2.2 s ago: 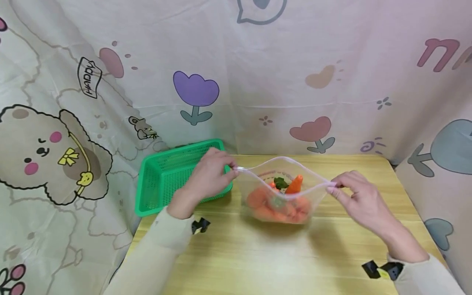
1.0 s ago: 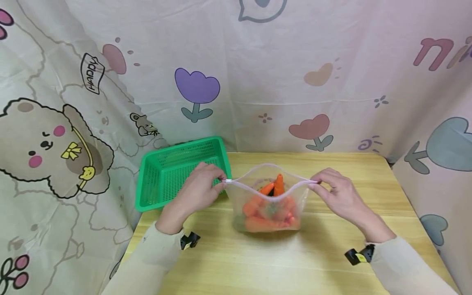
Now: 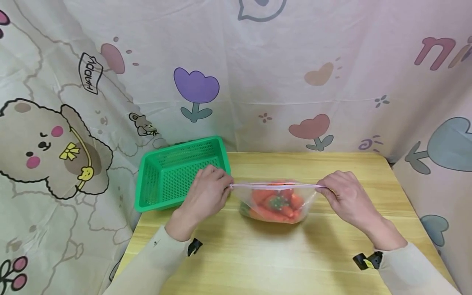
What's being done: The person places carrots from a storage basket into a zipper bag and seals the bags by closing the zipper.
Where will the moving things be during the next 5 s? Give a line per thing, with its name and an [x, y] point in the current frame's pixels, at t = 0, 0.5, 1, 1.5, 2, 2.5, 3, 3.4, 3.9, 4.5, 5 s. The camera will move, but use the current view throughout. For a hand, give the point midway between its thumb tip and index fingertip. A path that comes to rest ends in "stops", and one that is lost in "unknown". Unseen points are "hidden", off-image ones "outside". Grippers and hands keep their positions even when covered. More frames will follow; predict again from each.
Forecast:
right hand: [314, 192] [308, 195] [315, 193] [314, 192] [306, 192] [310, 189] [310, 188] [309, 188] [305, 188] [302, 186] [283, 183]

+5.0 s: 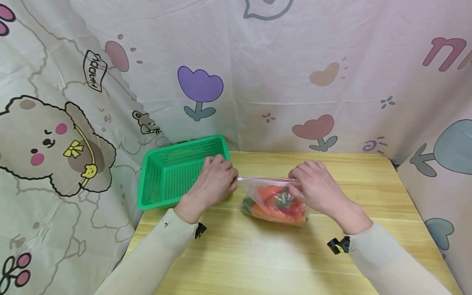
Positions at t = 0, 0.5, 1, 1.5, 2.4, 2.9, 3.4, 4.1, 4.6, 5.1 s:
clear zipper bag of carrots: [277, 201] [277, 202] [279, 204] [278, 203] [278, 204] [278, 204] [284, 195] [283, 192] [287, 193] [287, 194]
left hand: [227, 180] [228, 180] [228, 180] [228, 180] [232, 187] [237, 189] [239, 187] [242, 188] stops
right hand: [287, 183] [255, 182] [241, 180] [239, 180] [259, 188] [291, 193] [317, 183] [288, 195] [245, 194] [245, 193]

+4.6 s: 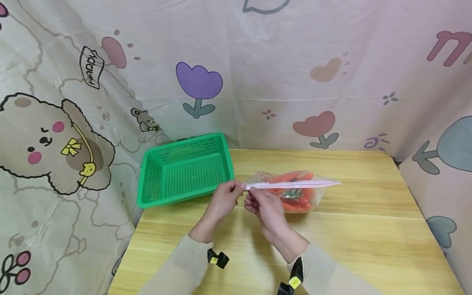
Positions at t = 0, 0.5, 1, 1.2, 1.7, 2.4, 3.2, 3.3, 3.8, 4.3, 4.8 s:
right hand: [244, 193] [244, 191] [249, 190] [253, 189] [253, 189] [261, 188] [261, 188] [261, 188] [269, 188] stops

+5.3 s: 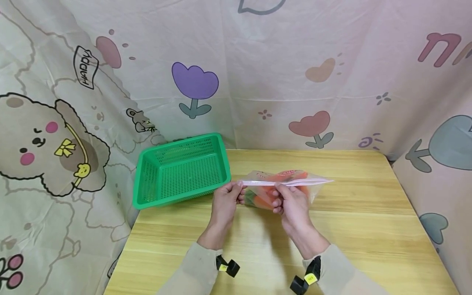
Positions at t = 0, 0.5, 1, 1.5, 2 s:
right hand: [271, 187] [274, 187] [285, 187] [306, 187] [321, 184]

